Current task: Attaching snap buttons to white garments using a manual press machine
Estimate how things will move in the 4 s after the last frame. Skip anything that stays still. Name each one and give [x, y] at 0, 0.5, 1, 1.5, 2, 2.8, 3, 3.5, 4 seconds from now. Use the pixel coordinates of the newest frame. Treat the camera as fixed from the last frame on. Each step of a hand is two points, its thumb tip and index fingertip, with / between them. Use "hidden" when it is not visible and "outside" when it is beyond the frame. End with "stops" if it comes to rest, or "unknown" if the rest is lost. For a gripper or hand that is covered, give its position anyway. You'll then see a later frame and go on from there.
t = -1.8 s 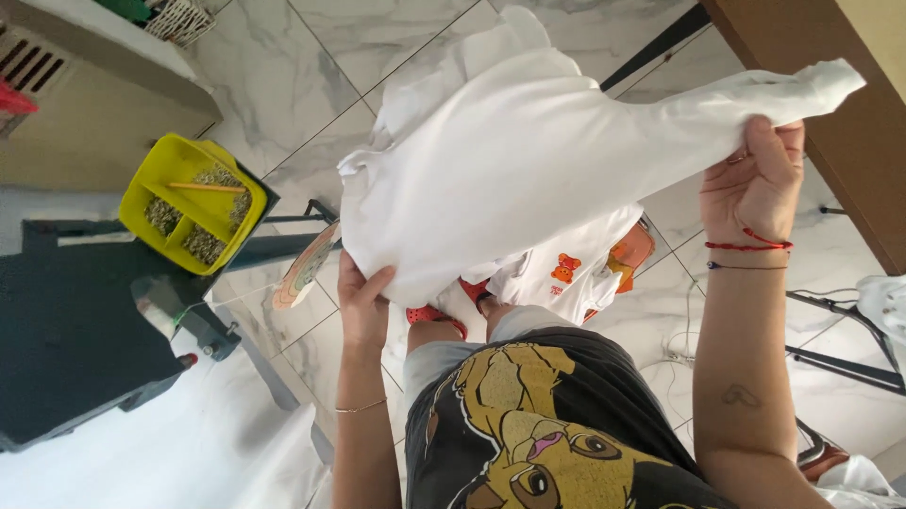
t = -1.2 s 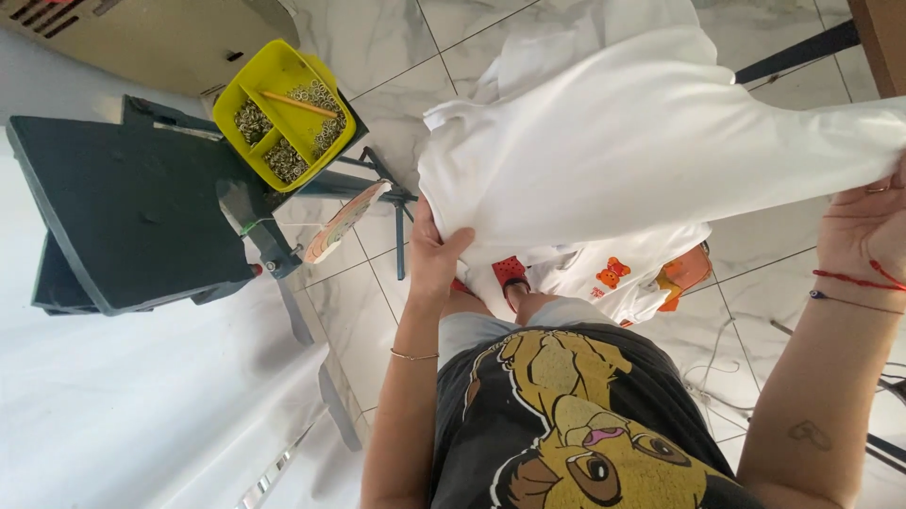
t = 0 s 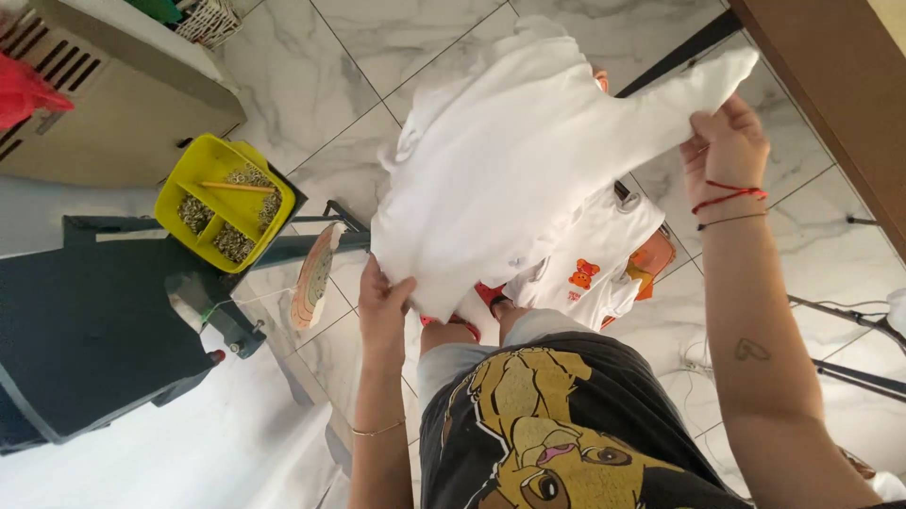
white long-sleeved garment: [495, 170] [512, 158] [489, 167] stops
white garment with orange bear print: [587, 266] [587, 266] [587, 266] [587, 266] [571, 271] [568, 374] [537, 372] [410, 385] [388, 375]
left hand: [412, 281]/[383, 245] [567, 235]/[563, 173] [540, 304]/[544, 297] [541, 334]/[541, 326] [508, 386]/[508, 375] [550, 464]/[521, 369] [489, 430]/[478, 399] [394, 424]/[407, 430] [315, 418]/[301, 413]
right hand: [692, 119]/[706, 89] [751, 108]/[784, 88] [732, 146]/[747, 123] [552, 312]/[541, 303] [561, 299]/[558, 291] [593, 436]/[605, 424] [568, 431]/[577, 422] [390, 469]/[369, 409] [361, 412]/[363, 388]

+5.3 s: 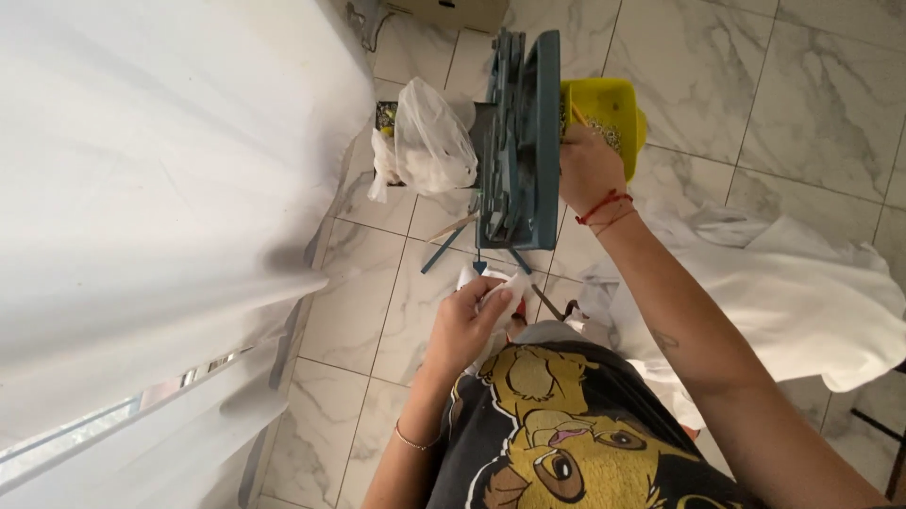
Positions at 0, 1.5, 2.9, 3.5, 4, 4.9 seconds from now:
white garment with orange bear print: [498, 297] [497, 298] [485, 278] [474, 261] [477, 266] [500, 285]
left hand: [511, 294]/[507, 294] [488, 285]/[491, 284] [478, 240]/[482, 246] [480, 242]/[480, 249] [483, 244]/[482, 247] [476, 256]/[485, 273]
right hand: [545, 150]/[557, 167] [584, 157]/[586, 147] [497, 236]/[505, 221] [483, 231]/[500, 236] [485, 221]/[502, 231] [577, 139]/[584, 152]

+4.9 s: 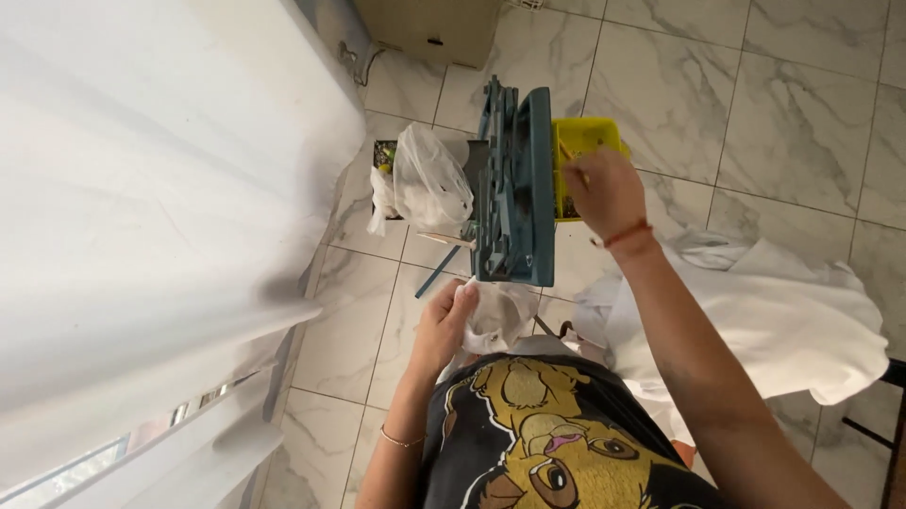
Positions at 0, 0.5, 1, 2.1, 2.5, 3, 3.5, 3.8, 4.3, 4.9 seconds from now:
white garment with orange bear print: [495, 314] [485, 307] [500, 312] [497, 319] [494, 321] [489, 317] [488, 320] [489, 303] [475, 291] [485, 302]
left hand: [472, 288]/[481, 304] [488, 311]/[490, 322] [482, 306]/[491, 314] [484, 308]/[495, 316] [486, 307]/[496, 315] [473, 300]/[483, 306] [477, 301]/[488, 304] [472, 279]/[477, 286] [465, 265]/[466, 271] [472, 280]/[472, 285]
right hand: [563, 174]/[570, 184] [546, 137]/[549, 153] [505, 215]/[503, 210] [573, 197]/[574, 187] [570, 193]/[571, 185] [497, 238]/[493, 233] [502, 281]/[497, 280] [495, 271]/[497, 257] [484, 274]/[490, 283] [492, 263]/[501, 285]

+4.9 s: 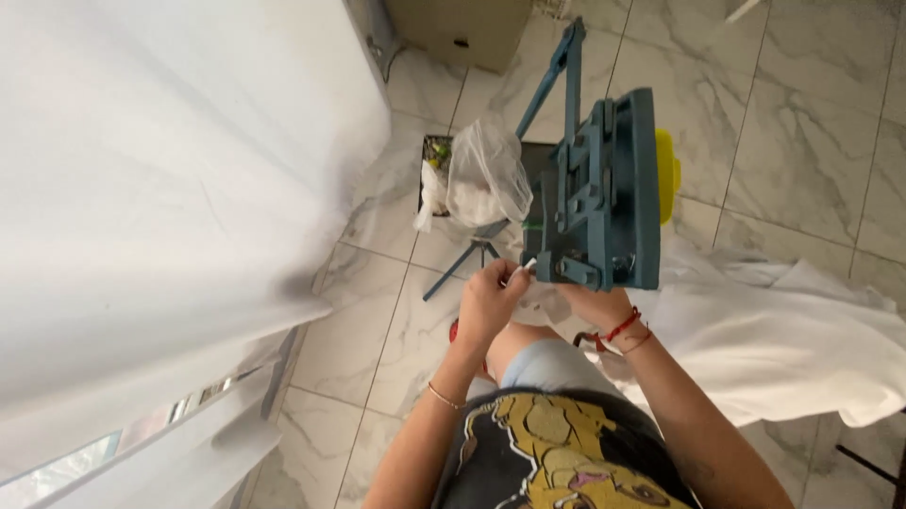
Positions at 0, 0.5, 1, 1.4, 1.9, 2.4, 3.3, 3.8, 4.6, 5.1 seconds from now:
white garment with orange bear print: [538, 300] [539, 315] [572, 340] [583, 327] [579, 324] [540, 358] [529, 316] [531, 327] [551, 331] [524, 320]
left hand: [526, 277]/[522, 282] [533, 294]/[537, 295] [562, 308]/[560, 305] [584, 318]/[584, 316] [566, 313]/[560, 321] [566, 340]/[548, 325] [525, 354]/[524, 337] [537, 354]/[529, 321] [557, 337]/[553, 361] [556, 361]/[545, 334]
right hand: [550, 261]/[556, 284] [543, 348]/[546, 334] [585, 320]/[575, 312] [592, 309]/[590, 295] [595, 315]/[588, 315] [564, 355]/[563, 369] [566, 254]/[559, 242] [583, 266]/[579, 275] [595, 209]/[600, 217] [539, 250]/[529, 256]

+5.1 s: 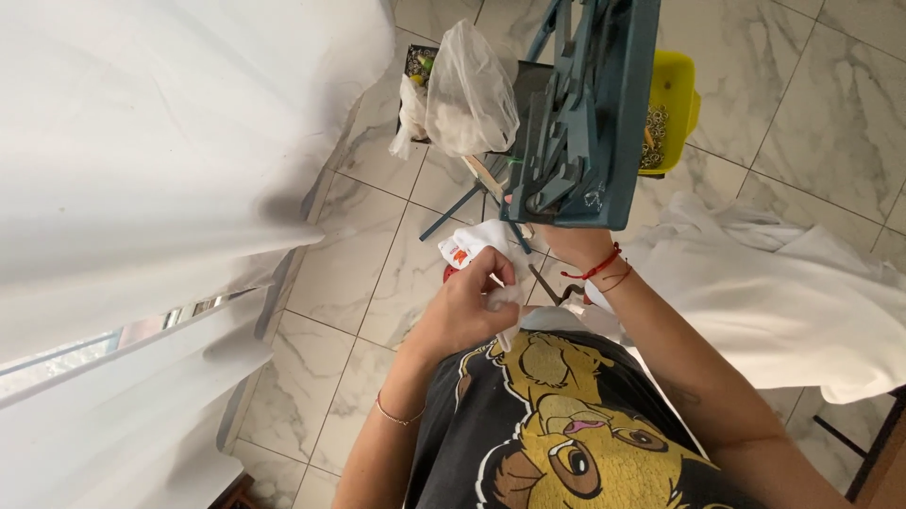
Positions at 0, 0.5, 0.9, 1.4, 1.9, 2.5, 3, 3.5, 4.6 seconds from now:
white garment with orange bear print: [488, 266] [507, 271] [511, 252] [503, 235] [505, 234] [520, 254] [515, 268] stops
left hand: [516, 313]/[510, 284] [509, 298]/[516, 266] [505, 229]/[505, 230] [504, 208]/[499, 214] [502, 211]/[499, 217] [516, 240]/[518, 240] [533, 260]/[541, 262] [526, 280]/[530, 281] [524, 273]/[529, 276]
right hand: [514, 191]/[503, 196] [529, 278]/[532, 279] [530, 230]/[532, 215] [520, 204]/[523, 208] [523, 195]/[528, 218] [533, 233]/[536, 222] [590, 112]/[599, 134] [595, 111]/[597, 137] [529, 211]/[532, 188]

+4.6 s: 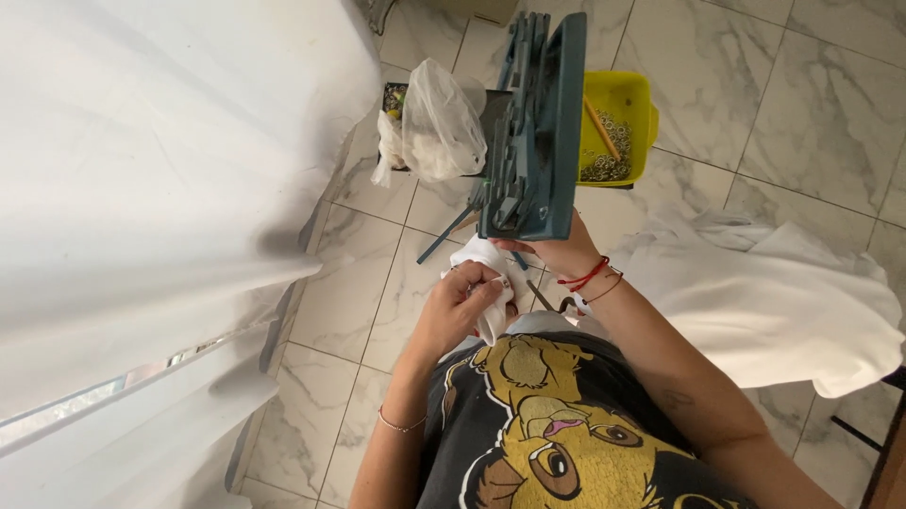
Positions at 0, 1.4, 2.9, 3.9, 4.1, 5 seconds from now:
white garment with orange bear print: [488, 283] [491, 282] [476, 282] [493, 303] [508, 302] [509, 277]
left hand: [495, 286]/[502, 289] [498, 288]/[505, 292] [491, 307]/[481, 298] [516, 322]/[507, 303] [512, 312]/[511, 299] [502, 260]/[499, 265]
right hand: [501, 228]/[502, 205] [515, 224]/[505, 200] [504, 240]/[501, 237] [522, 337]/[518, 298] [539, 338]/[543, 299] [518, 260]/[516, 262]

